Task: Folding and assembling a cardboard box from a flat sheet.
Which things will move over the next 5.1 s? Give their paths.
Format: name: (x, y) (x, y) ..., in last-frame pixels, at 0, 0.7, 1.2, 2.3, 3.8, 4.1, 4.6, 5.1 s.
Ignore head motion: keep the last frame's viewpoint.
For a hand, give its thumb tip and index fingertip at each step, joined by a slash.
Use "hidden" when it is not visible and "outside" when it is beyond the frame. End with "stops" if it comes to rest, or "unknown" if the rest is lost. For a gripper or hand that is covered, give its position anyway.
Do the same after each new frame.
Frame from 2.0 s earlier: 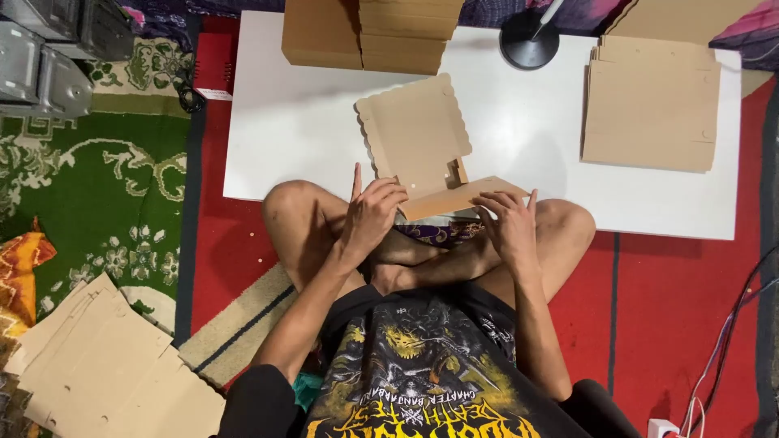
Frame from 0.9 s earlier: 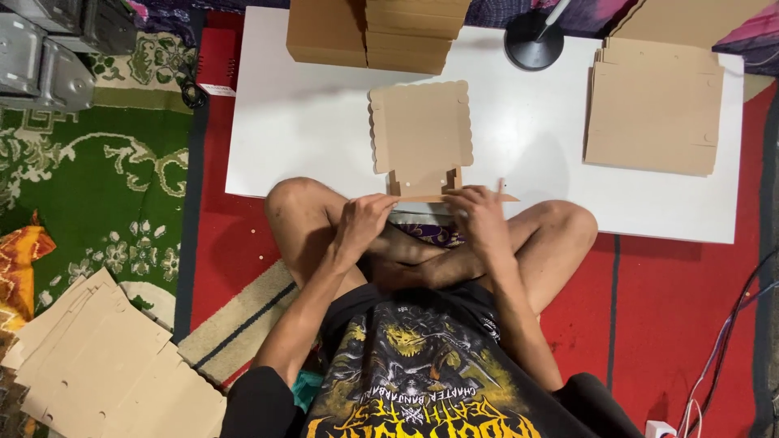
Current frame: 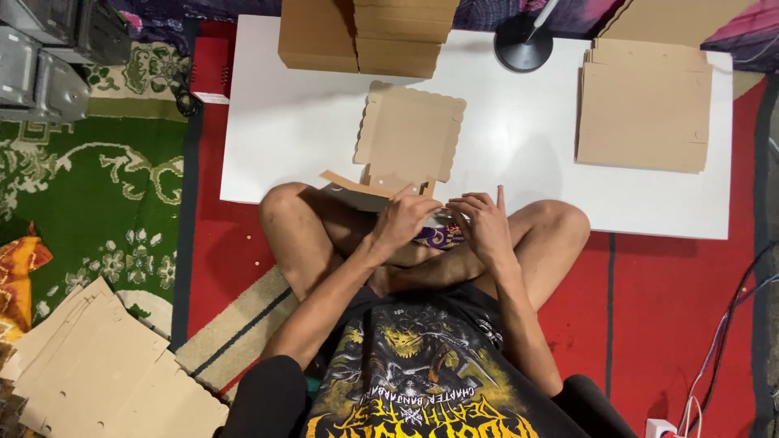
scalloped cardboard box blank: (405, 161) (427, 158) (414, 157) (412, 160) (411, 164) (417, 163) (426, 170) (427, 157)
left hand: (436, 210)/(441, 207) (401, 213)/(408, 210) (423, 202)/(430, 199) (372, 201)/(376, 199) (434, 207)/(438, 203) (388, 205)/(390, 200) (397, 217)/(401, 214) (448, 206)/(457, 203)
right hand: (452, 214)/(448, 208) (422, 210)/(420, 205) (459, 208)/(458, 204) (469, 207)/(467, 203) (448, 210)/(448, 206) (479, 207)/(477, 205) (431, 219)/(425, 214) (471, 212)/(468, 208)

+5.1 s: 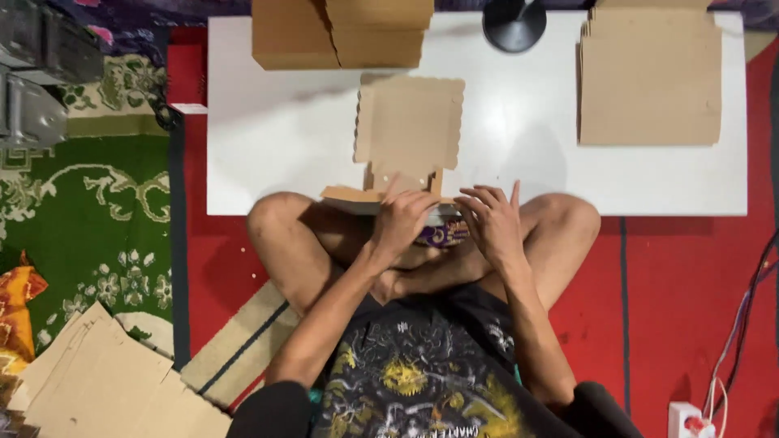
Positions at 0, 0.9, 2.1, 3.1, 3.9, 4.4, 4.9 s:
scalloped cardboard box blank: (407, 153) (402, 143) (397, 149) (407, 159) (402, 166) (402, 167) (386, 158)
left hand: (434, 204)/(442, 200) (367, 205)/(369, 199) (360, 205)/(365, 199) (358, 208)/(364, 203) (418, 200)/(422, 196) (363, 212)/(368, 206) (353, 210)/(358, 205)
right hand: (458, 208)/(455, 204) (407, 200)/(402, 195) (390, 204)/(386, 200) (461, 202)/(456, 196) (463, 206)/(457, 200) (465, 207)/(462, 202) (432, 204)/(423, 196)

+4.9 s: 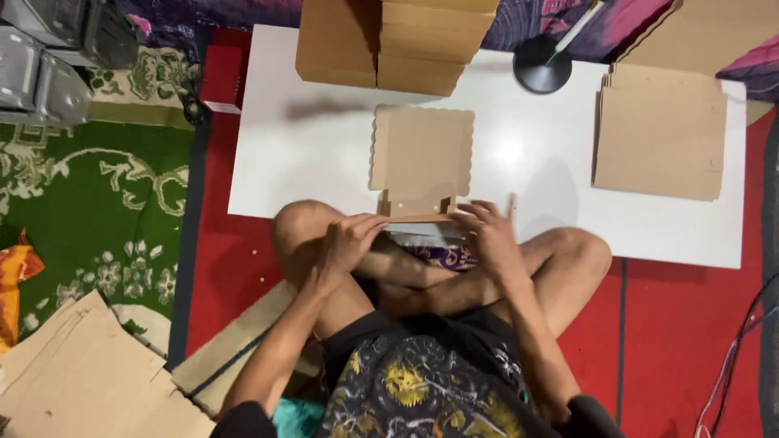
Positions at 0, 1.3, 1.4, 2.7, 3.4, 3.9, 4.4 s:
scalloped cardboard box blank: (420, 179) (437, 176) (443, 177) (450, 187) (426, 181) (435, 177) (425, 172)
left hand: (382, 226)/(388, 222) (410, 227)/(415, 222) (411, 227)/(417, 221) (409, 229)/(416, 225) (443, 223)/(458, 221) (392, 225)/(399, 222) (386, 216)/(392, 216)
right hand: (461, 228)/(452, 219) (435, 229)/(430, 224) (435, 228)/(429, 223) (434, 233)/(433, 227) (482, 231)/(481, 226) (455, 227)/(450, 222) (486, 232)/(482, 226)

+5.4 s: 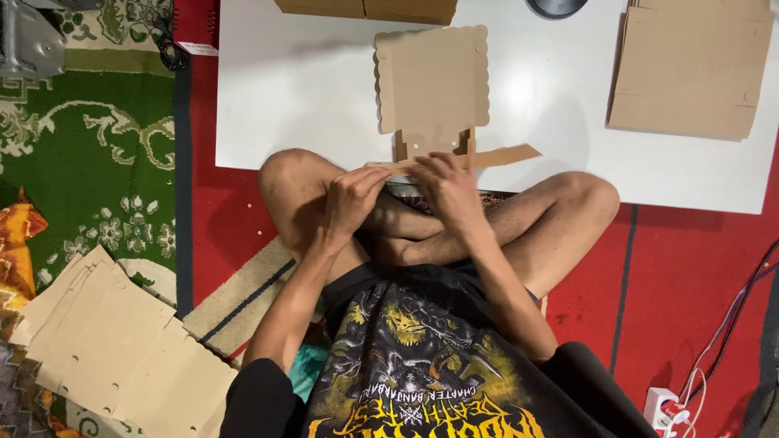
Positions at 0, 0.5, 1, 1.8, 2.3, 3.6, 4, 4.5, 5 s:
scalloped cardboard box blank: (433, 117) (422, 120) (447, 122) (434, 135) (430, 135) (438, 138) (450, 141) (426, 134) (425, 131)
left hand: (385, 178)/(393, 174) (437, 173)/(444, 169) (383, 175)/(388, 170) (392, 174)/(401, 172) (371, 175)/(373, 173) (422, 180)/(421, 177) (421, 193)/(426, 190) (409, 178)/(410, 174) (380, 183)/(384, 177)
right hand: (414, 177)/(412, 172) (469, 183)/(467, 179) (504, 180)/(501, 176) (475, 188)/(472, 185) (491, 187)/(488, 181) (494, 193)/(490, 188) (442, 190)/(439, 188) (480, 188)/(477, 183) (490, 185)/(485, 181)

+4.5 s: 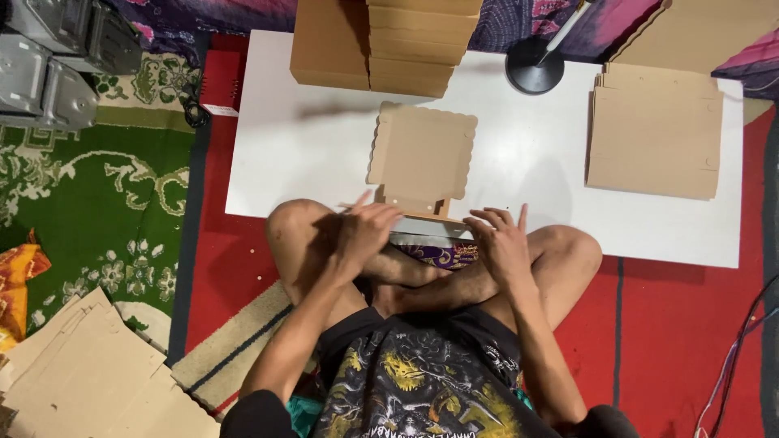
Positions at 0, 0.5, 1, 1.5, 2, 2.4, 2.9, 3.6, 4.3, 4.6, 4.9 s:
left hand: (401, 217)/(402, 214) (374, 221)/(378, 216) (383, 223)/(388, 218) (430, 223)/(437, 221) (366, 217)/(372, 214) (373, 216)/(379, 212) (428, 219)/(433, 217) (374, 227)/(380, 222) (374, 219)/(380, 215) (380, 229)/(385, 225) (358, 220)/(362, 217)
right hand: (467, 228)/(464, 223) (476, 225)/(472, 221) (427, 223)/(418, 220) (452, 228)/(449, 224) (472, 225)/(466, 217) (468, 225)/(458, 217) (454, 224)/(447, 220) (443, 229)/(435, 224) (480, 230)/(477, 225) (440, 235)/(435, 224) (459, 226)/(455, 221)

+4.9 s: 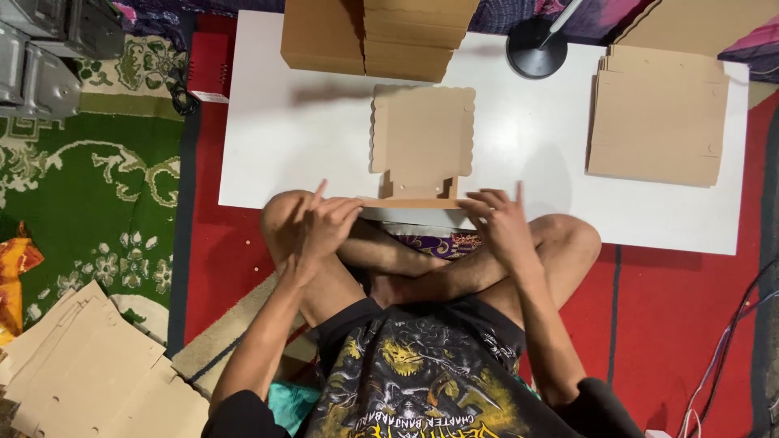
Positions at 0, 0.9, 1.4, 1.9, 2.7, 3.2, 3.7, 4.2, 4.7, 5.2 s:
left hand: (360, 209)/(364, 205) (379, 213)/(382, 209) (361, 197)/(364, 192) (427, 208)/(435, 206) (365, 207)/(367, 204) (438, 206)/(446, 204) (397, 224)/(402, 220) (381, 205)/(385, 203) (387, 209)/(392, 203) (375, 212)/(378, 209)
right hand: (462, 214)/(458, 209) (474, 217)/(470, 210) (479, 205)/(477, 200) (472, 217)/(467, 210) (471, 210)/(467, 204) (467, 213)/(465, 207) (428, 219)/(423, 214) (475, 214)/(473, 208) (489, 214)/(486, 209) (432, 215)/(425, 211)

